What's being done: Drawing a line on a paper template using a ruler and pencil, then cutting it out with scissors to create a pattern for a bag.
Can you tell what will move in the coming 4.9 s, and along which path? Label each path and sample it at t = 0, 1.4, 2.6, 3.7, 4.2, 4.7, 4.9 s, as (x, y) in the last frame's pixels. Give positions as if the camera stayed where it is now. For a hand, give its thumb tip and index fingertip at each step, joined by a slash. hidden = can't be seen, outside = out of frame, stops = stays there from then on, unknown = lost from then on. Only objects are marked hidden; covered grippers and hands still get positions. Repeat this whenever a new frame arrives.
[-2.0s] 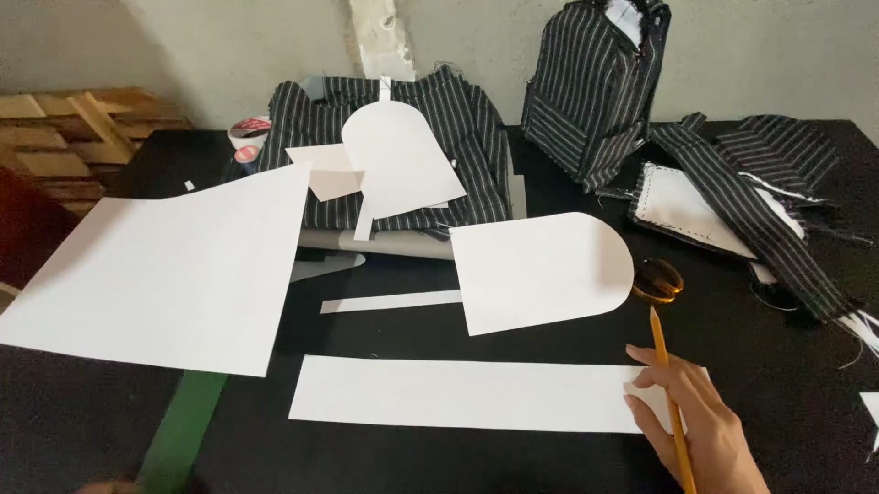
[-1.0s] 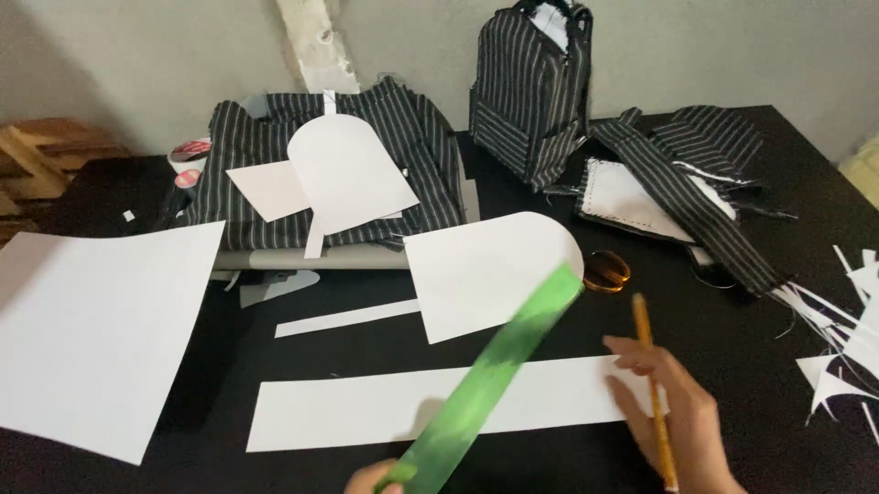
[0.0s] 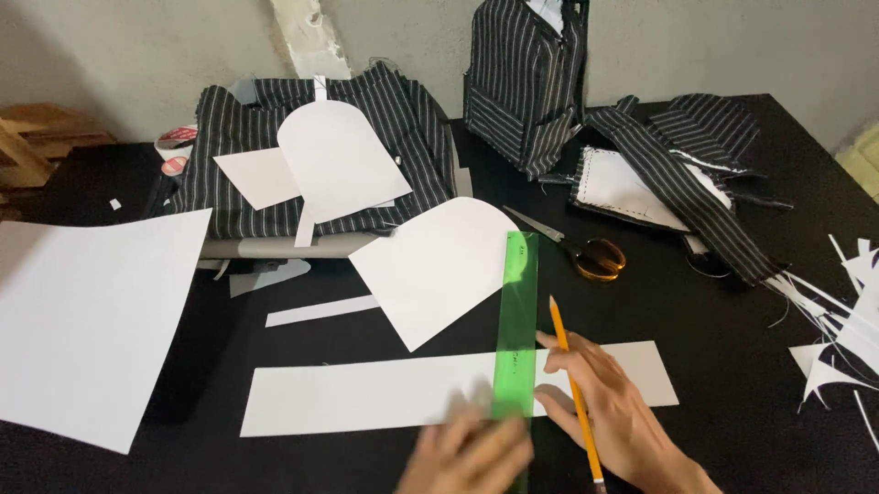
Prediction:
yellow pencil: (577, 394) (731, 421) (738, 425) (617, 418) (783, 423) (696, 414) (690, 424)
long wide white paper strip: (459, 390) (506, 379) (508, 379) (515, 378) stops
right hand: (542, 398)/(552, 375) (698, 412)/(717, 386) (696, 404)/(717, 386) (576, 429)/(571, 379) (730, 381)/(736, 367) (632, 385)/(625, 378) (611, 383)/(610, 384)

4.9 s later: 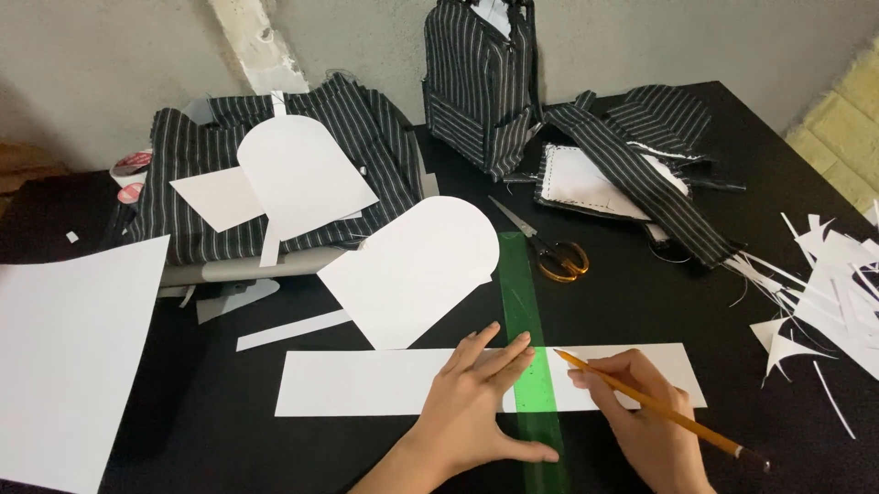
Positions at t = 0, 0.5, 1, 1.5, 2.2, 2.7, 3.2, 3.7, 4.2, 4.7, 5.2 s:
yellow pencil: (659, 408) (648, 405) (640, 404) (640, 408) (638, 409) (661, 467) (621, 372) (812, 324) (697, 288) (592, 254) (642, 286)
long wide white paper strip: (489, 380) (489, 380) (489, 380) (489, 380) (489, 380) (489, 380) (474, 379) (637, 375) (619, 243) (378, 313) (333, 299)
left hand: (553, 459)/(534, 350) (555, 462)/(534, 350) (553, 461)/(533, 350) (552, 458)/(532, 350) (553, 459)/(532, 348) (555, 459)/(531, 347) (523, 463)/(525, 352) (472, 447)/(488, 351) (472, 422)/(497, 315) (369, 314)/(357, 294) (353, 318)/(332, 292)
right hand: (583, 375)/(583, 376) (579, 376)/(581, 374) (576, 375)/(575, 375) (575, 377)/(571, 378) (577, 376)/(572, 377) (589, 435)/(594, 441) (596, 421)/(603, 363) (786, 363)/(757, 323) (766, 250)/(758, 233) (592, 263)/(590, 256) (606, 257)/(590, 237)

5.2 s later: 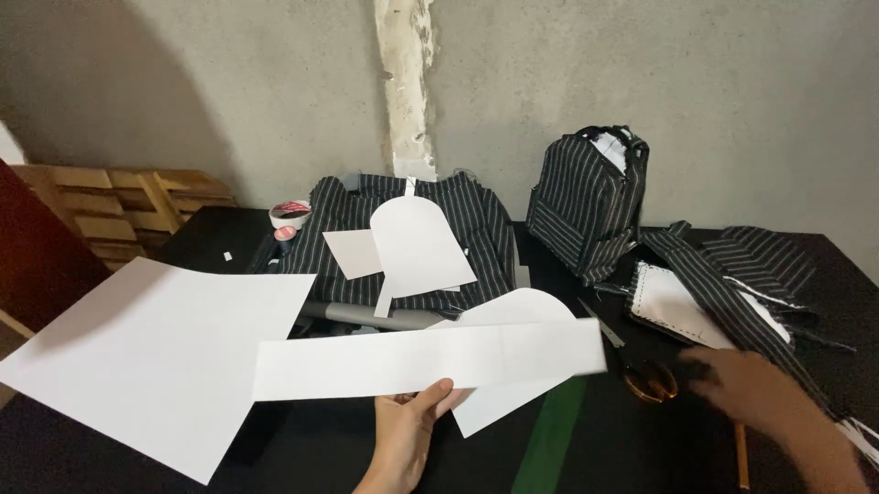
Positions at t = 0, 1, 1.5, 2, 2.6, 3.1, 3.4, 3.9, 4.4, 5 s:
scissors with amber handles: (632, 362) (679, 350) (594, 436) (579, 438) (560, 440) stops
long wide white paper strip: (433, 360) (443, 349) (448, 357) (458, 359) (482, 376) (477, 378) stops
left hand: (452, 382)/(434, 354) (464, 362)/(446, 339) (461, 369)/(459, 362) (470, 375)/(458, 352) (489, 396)/(477, 370) (493, 399)/(491, 385) (493, 399)/(488, 383) (493, 398)/(479, 374) stops
right hand: (694, 385)/(677, 360) (684, 383)/(676, 361) (588, 462)/(575, 466) unknown

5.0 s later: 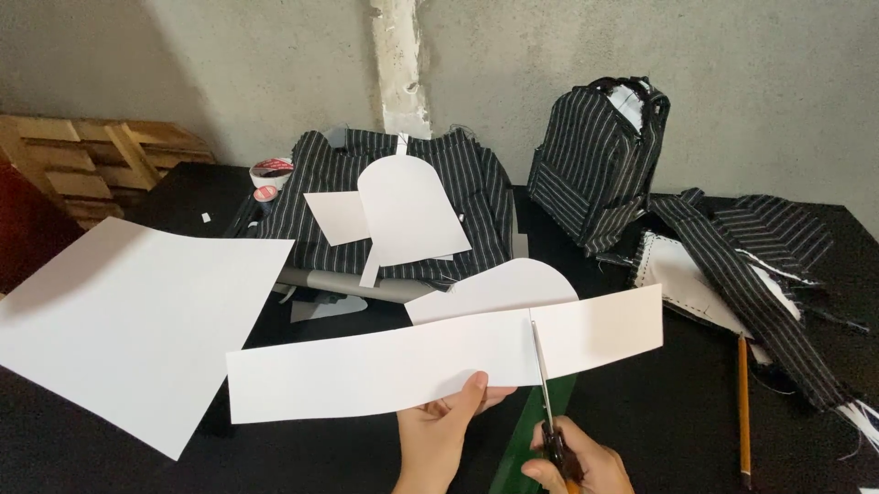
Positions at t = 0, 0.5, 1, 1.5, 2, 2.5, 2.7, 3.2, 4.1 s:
scissors with amber handles: (551, 427) (553, 426) (554, 424) (557, 419) (562, 417) (583, 406) (607, 389) (649, 373) (635, 389)
long wide white paper strip: (461, 355) (466, 353) (469, 352) (463, 356) (453, 361) (409, 371) (399, 369) (384, 352) (511, 435)
left hand: (483, 377)/(471, 351) (485, 376)/(476, 349) (487, 377)/(475, 348) (492, 382)/(481, 353) (497, 386)/(492, 362) (495, 386)/(490, 360) (499, 389)/(498, 372) (476, 378)/(477, 360) (517, 431)/(526, 362)
right hand: (524, 456)/(537, 458) (532, 455)/(533, 452) (529, 461)/(536, 451) (540, 458)/(535, 445) (537, 445)/(540, 444) (555, 425)/(554, 426) (578, 407)/(569, 396) (603, 387)/(608, 371) (579, 404)/(589, 390)

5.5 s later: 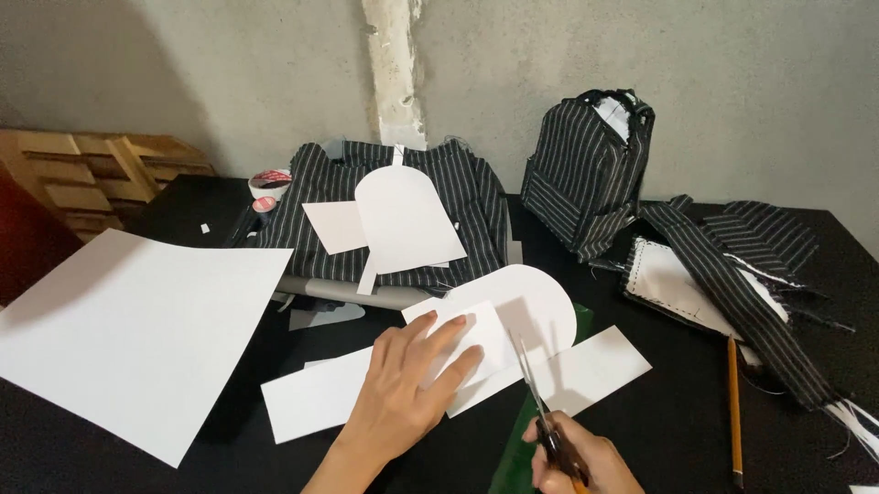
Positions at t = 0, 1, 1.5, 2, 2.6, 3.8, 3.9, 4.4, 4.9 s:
long wide white paper strip: (391, 373) (401, 377) (401, 376) (402, 377) (403, 377) (412, 380) stops
left hand: (450, 361)/(474, 352) (494, 407)/(493, 371) (493, 405)/(491, 374) (493, 406)/(491, 378) (493, 407)/(491, 376) (498, 414)/(497, 384) (497, 416)/(497, 384) (498, 416)/(497, 387) (501, 421)/(503, 389)
right hand: (549, 426)/(528, 443) (540, 471)/(523, 449) (542, 474)/(527, 452) (534, 480)/(528, 454) (531, 470)/(534, 460) (541, 484)/(532, 454) (534, 478)/(531, 454) (539, 478)/(533, 456) (533, 464)/(538, 461)

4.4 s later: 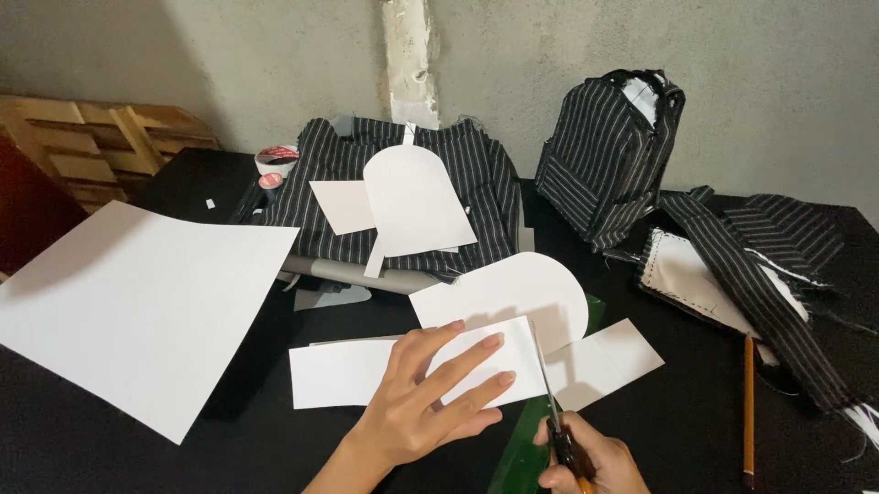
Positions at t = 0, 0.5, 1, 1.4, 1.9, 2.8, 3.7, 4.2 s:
scissors with amber handles: (556, 417) (560, 416) (604, 398) (646, 381) (713, 376) (717, 372) (694, 357) (708, 384)
long wide white paper strip: (418, 368) (421, 370) (443, 386) (499, 435) (500, 387) (506, 352) (493, 404) (496, 453)
left hand: (507, 408)/(508, 378) (510, 412)/(514, 381) (497, 391)/(505, 342) (522, 350)/(560, 387) (418, 398)/(432, 364) (386, 350)/(371, 360) (440, 443)/(455, 354) (515, 492)/(519, 465)
right hand: (545, 470)/(538, 446) (538, 455)/(542, 452) (586, 424)/(566, 405) (609, 400)/(598, 377) (633, 374)/(652, 368) (638, 370)/(669, 368) (703, 373)/(702, 362) (586, 366)/(601, 375)

